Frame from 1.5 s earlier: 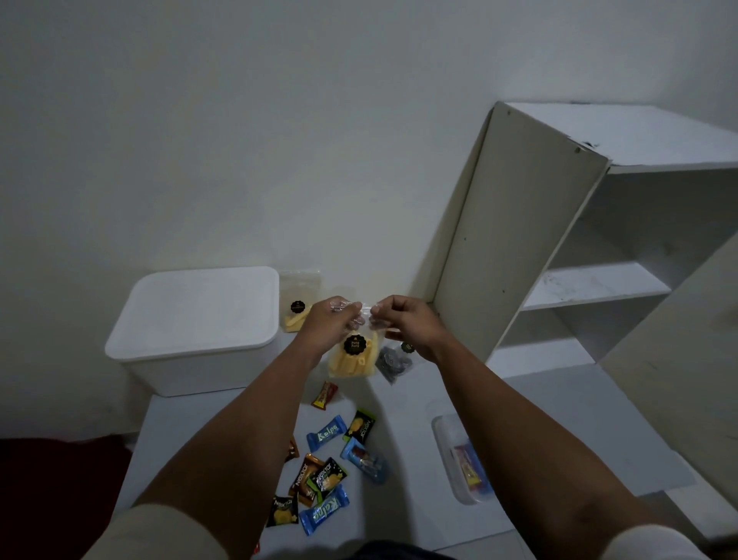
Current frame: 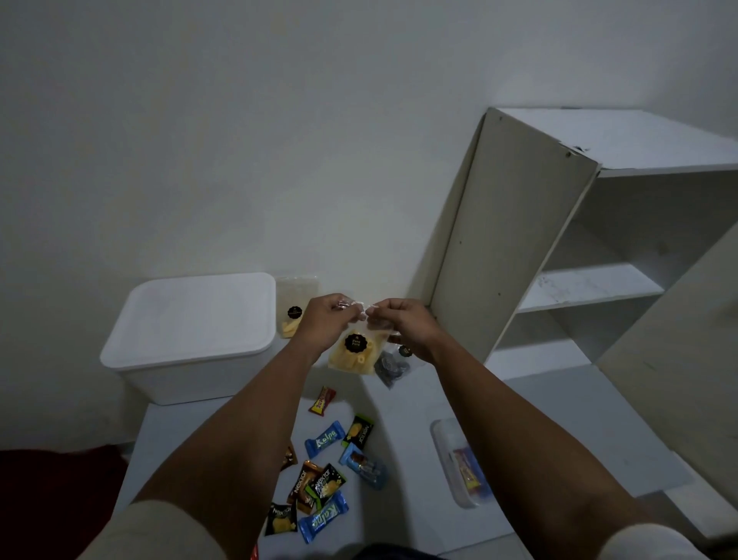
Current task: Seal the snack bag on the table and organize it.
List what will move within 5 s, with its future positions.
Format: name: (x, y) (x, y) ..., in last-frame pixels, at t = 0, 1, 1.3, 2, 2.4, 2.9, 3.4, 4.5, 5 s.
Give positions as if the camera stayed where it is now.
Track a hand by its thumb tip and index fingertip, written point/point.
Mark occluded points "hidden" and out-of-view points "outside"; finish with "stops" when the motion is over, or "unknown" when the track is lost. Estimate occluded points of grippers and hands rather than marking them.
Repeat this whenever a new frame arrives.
left hand: (359, 307)/(360, 312) (349, 313)/(354, 322) (349, 310)/(355, 319) (335, 319)/(341, 328) (335, 318)/(340, 326) (338, 308)/(344, 318) (350, 314)/(353, 319) (347, 313)/(354, 324) (354, 312)/(351, 316)
right hand: (369, 311)/(368, 317) (368, 320)/(368, 325) (366, 317)/(368, 323) (374, 324)/(378, 329) (381, 323)/(377, 327) (374, 322)/(378, 329) (367, 322)/(373, 328) (363, 328)/(368, 336) (370, 325)/(375, 332)

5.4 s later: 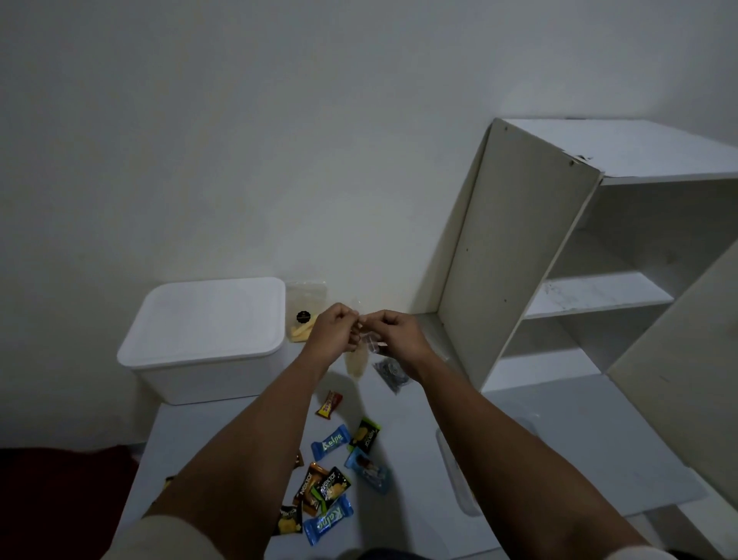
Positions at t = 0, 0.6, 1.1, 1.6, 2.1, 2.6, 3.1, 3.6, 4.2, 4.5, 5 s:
clear zip bag of yellow snack sticks: (357, 351) (355, 349) (347, 345) (351, 337) (352, 326) (354, 351) (345, 357) (356, 331) (339, 314) stops
left hand: (354, 314)/(355, 323) (343, 321)/(345, 330) (340, 307)/(343, 324) (345, 311)/(346, 326) (345, 318)/(343, 328) (348, 329)/(349, 340) (338, 352)/(334, 326) (342, 335)/(343, 335) (331, 327)/(324, 322) (341, 331)/(337, 329) (401, 352)/(400, 349)
right hand: (363, 318)/(361, 328) (356, 328)/(351, 332) (353, 311)/(352, 318) (357, 317)/(355, 318) (353, 328)/(354, 331) (362, 332)/(357, 338) (368, 331)/(368, 339) (361, 333)/(364, 327) (343, 322)/(346, 316) (376, 316)/(378, 313) (419, 329)/(435, 345)

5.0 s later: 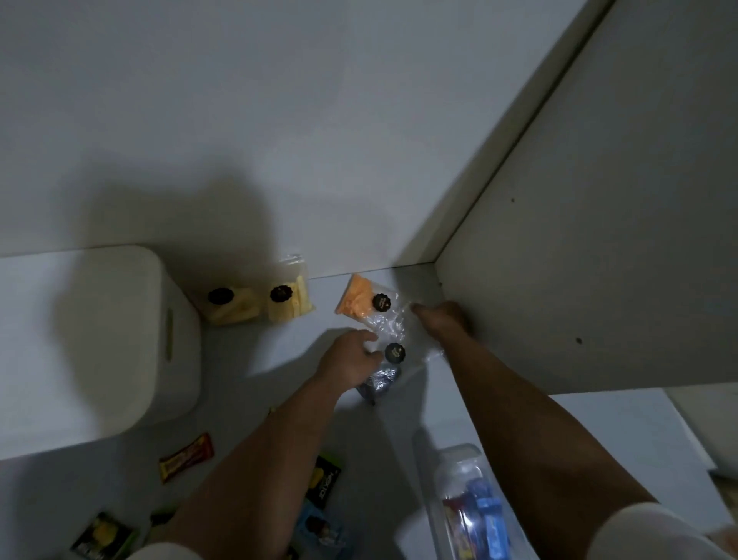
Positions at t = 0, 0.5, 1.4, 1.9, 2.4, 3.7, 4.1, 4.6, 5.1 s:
clear zip bag of orange snacks: (378, 304) (380, 295) (318, 533) outside outside outside outside outside outside
left hand: (379, 353)/(377, 338) (376, 338)/(376, 324) (316, 396)/(317, 416) (282, 479)/(260, 507) (300, 501)/(307, 519) outside outside outside outside
right hand: (408, 304)/(429, 320) (409, 304)/(412, 310) (343, 418)/(343, 383) (323, 434)/(320, 444) (345, 515)/(353, 493) outside outside outside outside

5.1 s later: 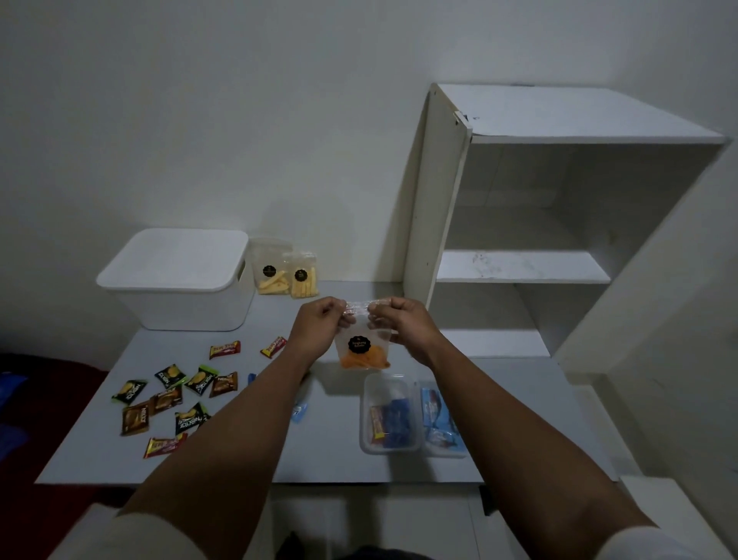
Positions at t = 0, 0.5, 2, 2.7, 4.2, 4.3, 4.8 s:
clear zip bag of orange snacks: (362, 341) (314, 312) (268, 281) (271, 272) (316, 254) (317, 254) (315, 261)
left hand: (340, 303)/(351, 314) (313, 283)/(321, 295) (291, 259)/(298, 271) (290, 252)/(296, 268) (318, 280)/(308, 270) (319, 282)/(310, 273) (338, 329)/(337, 327)
right hand: (371, 308)/(369, 313) (336, 289)/(340, 293) (305, 267)/(302, 272) (309, 259)/(306, 262) (336, 278)/(334, 277) (339, 280)/(341, 274) (383, 324)/(393, 325)

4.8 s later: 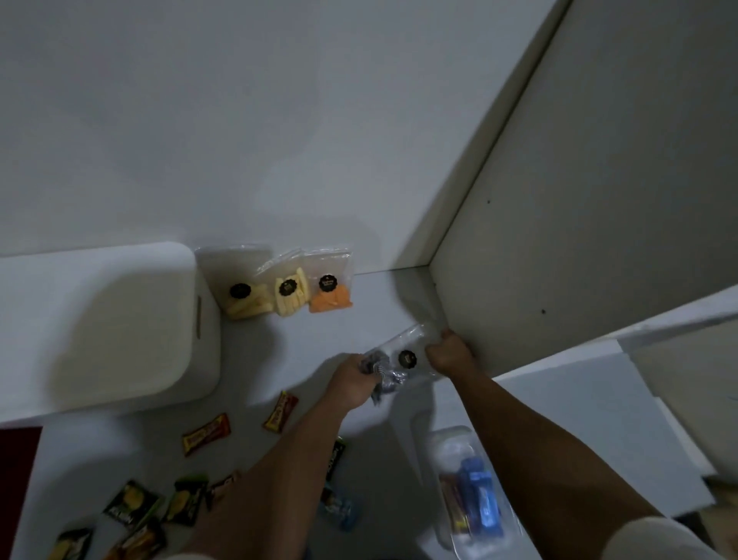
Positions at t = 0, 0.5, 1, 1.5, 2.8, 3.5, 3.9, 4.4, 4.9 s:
clear zip bag of dark snacks: (401, 361) (369, 379) (327, 452) (329, 461) (326, 489) (349, 478) (363, 463) (364, 488) (369, 468)
left hand: (376, 381)/(377, 383) (356, 374)/(353, 372) (321, 400)/(328, 414) (317, 434)/(298, 472) (320, 418)/(326, 438) (334, 402)/(344, 411) (314, 391)/(337, 401) (347, 415)/(359, 418) (329, 394)/(353, 407)
right hand: (429, 349)/(437, 343) (399, 360)/(408, 357) (338, 408)/(332, 402) (344, 388)/(346, 392) (352, 420)/(359, 417) (377, 420)/(379, 425) (401, 400)/(393, 406) (385, 419)/(384, 422) (400, 407)/(391, 403)

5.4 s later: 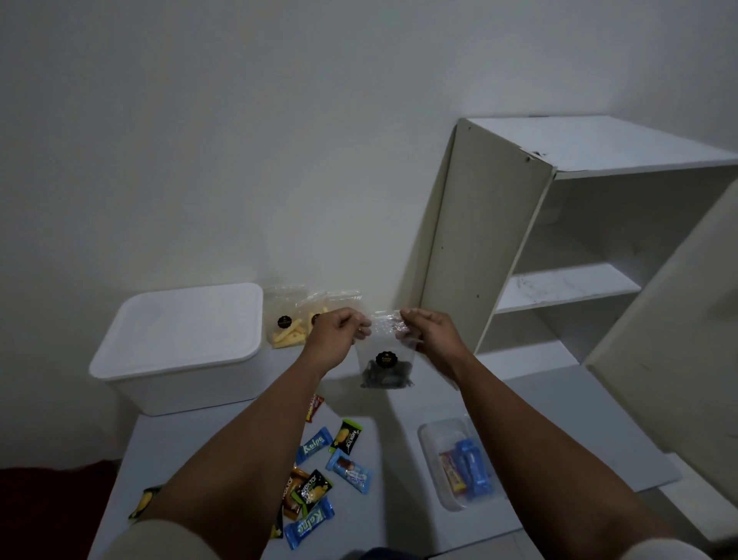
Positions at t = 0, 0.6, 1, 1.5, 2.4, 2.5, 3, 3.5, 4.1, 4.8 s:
clear zip bag of dark snacks: (386, 353) (375, 351) (356, 363) (347, 363) (356, 351) (359, 351) (359, 345) (368, 349) (369, 348) (358, 348)
left hand: (358, 315)/(369, 325) (357, 301)/(348, 320) (349, 321)/(359, 331) (350, 322)/(356, 337) (355, 312)/(353, 326) (354, 307)/(352, 320) (360, 312)/(360, 325) (366, 304)/(365, 319) (365, 315)/(365, 325) (368, 332)/(364, 338)
right hand: (401, 313)/(394, 321) (383, 316)/(380, 319) (359, 324)/(360, 325) (364, 332)/(368, 336) (364, 314)/(365, 320) (364, 313)/(365, 320) (373, 311)/(372, 311) (369, 315)/(377, 322) (376, 324)/(376, 329) (380, 331)/(376, 335)

